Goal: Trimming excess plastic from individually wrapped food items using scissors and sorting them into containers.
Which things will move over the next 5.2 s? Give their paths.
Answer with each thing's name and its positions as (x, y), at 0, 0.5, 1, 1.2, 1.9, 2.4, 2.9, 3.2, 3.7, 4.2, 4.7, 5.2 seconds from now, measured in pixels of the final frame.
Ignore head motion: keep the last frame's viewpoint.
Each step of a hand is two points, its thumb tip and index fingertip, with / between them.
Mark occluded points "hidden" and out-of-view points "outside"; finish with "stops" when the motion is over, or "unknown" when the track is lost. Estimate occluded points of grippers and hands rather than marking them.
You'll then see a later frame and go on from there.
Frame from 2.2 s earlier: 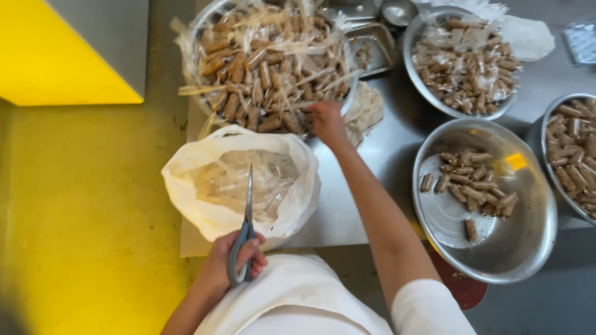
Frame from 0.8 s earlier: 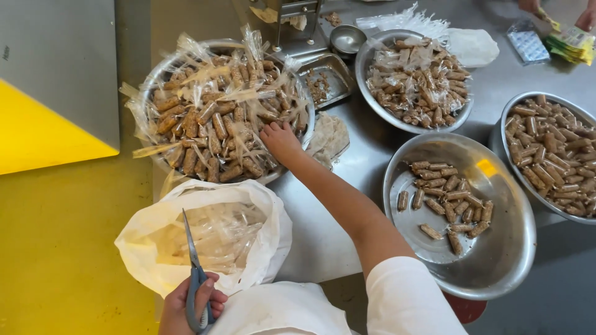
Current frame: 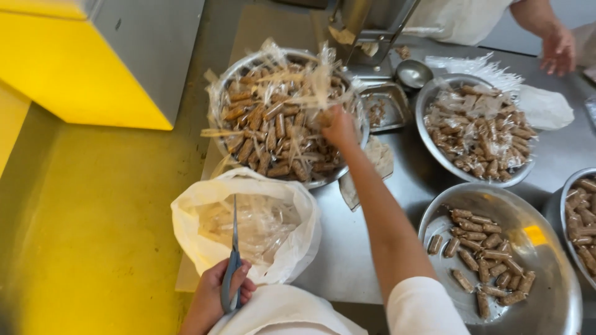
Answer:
grey-handled scissors: (234, 256) (245, 251) (233, 249) (234, 248) (253, 263) (238, 275) (240, 276) (240, 278) stops
bunch of wrapped brown rolls: (328, 117) (343, 118) (335, 118) (322, 120) (301, 193) (282, 222) (278, 225) (281, 223) (284, 224) (284, 229) (280, 236) (285, 232)
left hand: (247, 264)/(251, 268) (256, 261)/(258, 266) (247, 259)/(251, 264) (246, 258)/(250, 263) (257, 294)/(247, 282) (238, 299)/(233, 297) (239, 301)/(241, 298) (239, 304)/(238, 303) (238, 307)/(238, 303) (239, 311)/(239, 304) (238, 312)/(239, 305) (238, 308)/(238, 300)
right hand: (328, 130)/(334, 116) (334, 125)/(335, 117) (321, 121)/(329, 118) (311, 116)/(329, 112) (287, 213)/(292, 178) (285, 234)/(272, 209) (285, 236)/(270, 214) (290, 231)/(275, 211) (291, 227)/(279, 210) (288, 224)/(277, 217) (285, 228)/(271, 221) (291, 232)/(279, 216)

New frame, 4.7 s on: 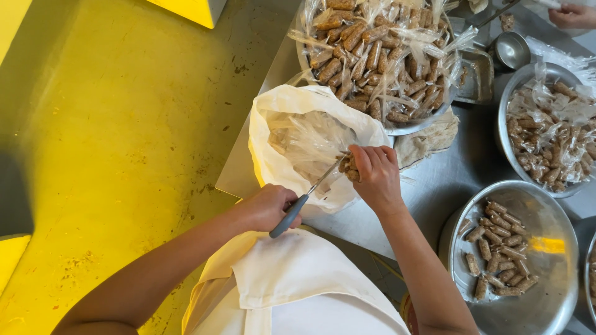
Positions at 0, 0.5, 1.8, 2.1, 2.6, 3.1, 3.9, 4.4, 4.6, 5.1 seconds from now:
grey-handled scissors: (304, 197) (303, 196) (336, 202) (333, 203) (331, 198) (331, 193) (328, 200) stops
bunch of wrapped brown rolls: (352, 166) (360, 163) (385, 138) (390, 140) (389, 145) (381, 151) (385, 153) (383, 159) (417, 184) hidden
left hand: (296, 222)/(294, 217) (297, 219)/(293, 212) (342, 223)/(339, 231) (338, 220)/(336, 230) (336, 213)/(335, 225) (335, 208)/(340, 222) (334, 218)/(333, 230) (334, 213)/(333, 224) (331, 215)/(328, 228) (333, 213)/(333, 223)
right hand: (357, 159)/(351, 147) (364, 164)/(364, 144) (382, 131)/(379, 122) (391, 132)/(387, 126) (388, 136)/(388, 134) (375, 144)/(384, 136) (385, 149)/(390, 141) (384, 152)/(392, 147) (427, 179)/(430, 177) (520, 274)/(507, 254)

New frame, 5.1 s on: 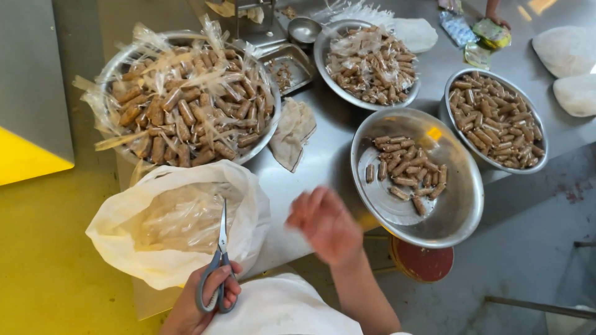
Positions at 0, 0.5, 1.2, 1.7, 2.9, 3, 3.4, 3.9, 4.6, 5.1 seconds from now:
grey-handled scissors: (222, 255) (216, 254) (106, 210) (108, 229) (111, 239) (110, 239) (161, 239) (198, 244) (225, 243) (199, 219)
white bag of plastic trimmings: (182, 223) (182, 223) (188, 221) (195, 223) (193, 220) (192, 219) stops
left hand: (230, 264)/(239, 270) (227, 262)/(236, 266) (131, 220)/(95, 208) (131, 239)/(111, 230) (139, 243)/(99, 225) (143, 244)/(107, 225) (179, 251)/(154, 228) (210, 260)/(192, 232) (210, 259)/(215, 230) (206, 234)/(195, 215)
right hand: (333, 222)/(322, 212) (294, 322)/(276, 320) (248, 224)/(250, 229) (269, 211)/(267, 208) (239, 229)/(240, 221) (236, 232)/(239, 228) (239, 229)/(231, 226) (229, 236)/(224, 229) (223, 241)/(215, 234) (251, 215)/(250, 196)

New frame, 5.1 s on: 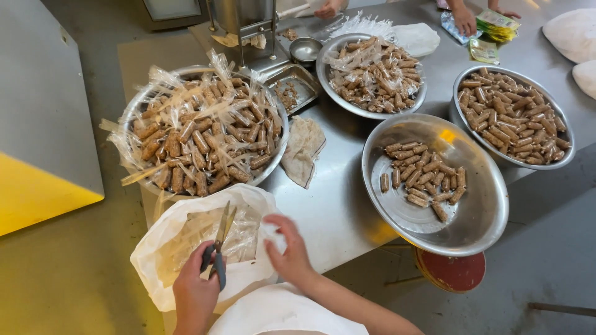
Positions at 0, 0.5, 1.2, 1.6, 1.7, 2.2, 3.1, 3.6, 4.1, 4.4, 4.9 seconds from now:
grey-handled scissors: (218, 248) (239, 236) (198, 269) (205, 262) (199, 256) (221, 232) (215, 217) (220, 230) (224, 233) (230, 238) (228, 276)
bunch of wrapped brown rolls: hidden hidden hidden (247, 121) (258, 91) (247, 95) (252, 98) (246, 62) (258, 75) (292, 113) (252, 212)
left hand: (225, 262)/(214, 243) (253, 251)/(245, 231) (216, 278)/(203, 259) (222, 269)/(208, 256) (221, 261)/(205, 250) (239, 239)/(223, 227) (230, 220)/(216, 211) (236, 230)/(220, 222) (236, 236)/(228, 229) (250, 244)/(240, 238) (233, 305)/(225, 295)
right hand: (267, 240)/(264, 222) (258, 253)/(253, 238) (267, 150)/(259, 151) (253, 129)/(244, 122) (258, 90)/(255, 87) (246, 97)/(250, 98) (262, 101)/(251, 101) (242, 78)/(244, 62) (252, 85)/(258, 74) (281, 122)/(279, 110) (251, 231)/(245, 207)

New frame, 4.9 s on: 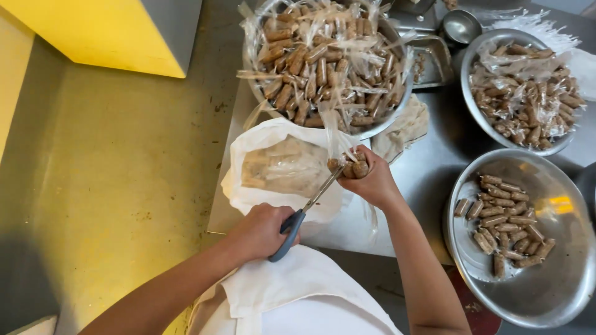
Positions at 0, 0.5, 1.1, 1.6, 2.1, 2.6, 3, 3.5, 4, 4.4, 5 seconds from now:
grey-handled scissors: (303, 212) (279, 221) (278, 227) (275, 226) (277, 222) (284, 225) (275, 222) (269, 218) (306, 234) stops
bunch of wrapped brown rolls: (350, 167) (330, 167) (324, 170) (322, 180) (319, 181) (325, 169) (322, 177) (337, 166) (359, 144) (357, 152) (353, 158)
left hand: (298, 240)/(291, 226) (277, 248)/(272, 235) (279, 248)/(279, 247) (280, 243)/(281, 251) (284, 237)/(286, 247) (288, 250)/(288, 252) (277, 247)/(272, 246) (276, 238)/(275, 243) (310, 253)/(315, 268) (315, 242)/(317, 257) (317, 248)/(319, 259)
right hand: (340, 184)/(345, 160) (324, 182)/(328, 158) (330, 173)/(327, 157) (329, 179)/(323, 167) (326, 180)/(320, 167) (329, 169)/(326, 154) (331, 175)/(324, 163) (337, 170)/(338, 154) (355, 139)/(352, 129) (352, 148)/(352, 138) (351, 152)/(348, 148)

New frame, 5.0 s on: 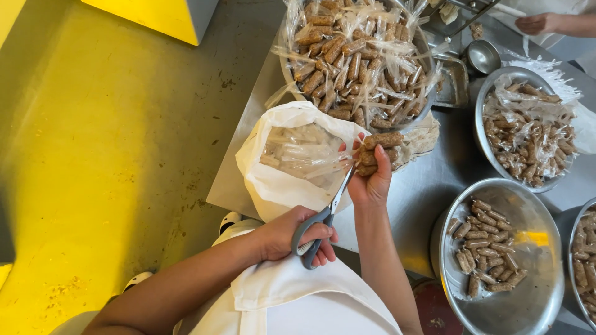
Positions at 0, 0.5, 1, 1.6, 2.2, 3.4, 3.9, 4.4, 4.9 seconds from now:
grey-handled scissors: (329, 213) (325, 209) (316, 208) (300, 198) (312, 187) (302, 170) (304, 172) (298, 171) (298, 175)
white bag of plastic trimmings: (299, 161) (299, 161) (299, 161) (299, 161) (312, 158) (325, 154) stops
bunch of wrapped brown rolls: (376, 154) (371, 160) (365, 163) (403, 187) hidden hidden hidden hidden hidden
bunch of wrapped brown rolls: hidden hidden hidden hidden hidden (399, 87) (386, 83) (398, 92) (401, 79)
left hand: (335, 231)/(333, 242) (333, 227)/(331, 238) (325, 224)/(322, 238) (303, 208)/(306, 222) (318, 201)/(319, 212) (311, 181)/(316, 191) (314, 181)/(317, 191) (309, 183)/(312, 192) (310, 186)/(313, 194)
right hand: (377, 147)/(372, 143) (371, 154)/(369, 148) (356, 159)/(366, 153) (413, 182)/(414, 181) (337, 189)/(336, 193) (395, 95)/(402, 82) (381, 81)/(389, 76) (399, 111)/(392, 90) (387, 85)/(403, 78)

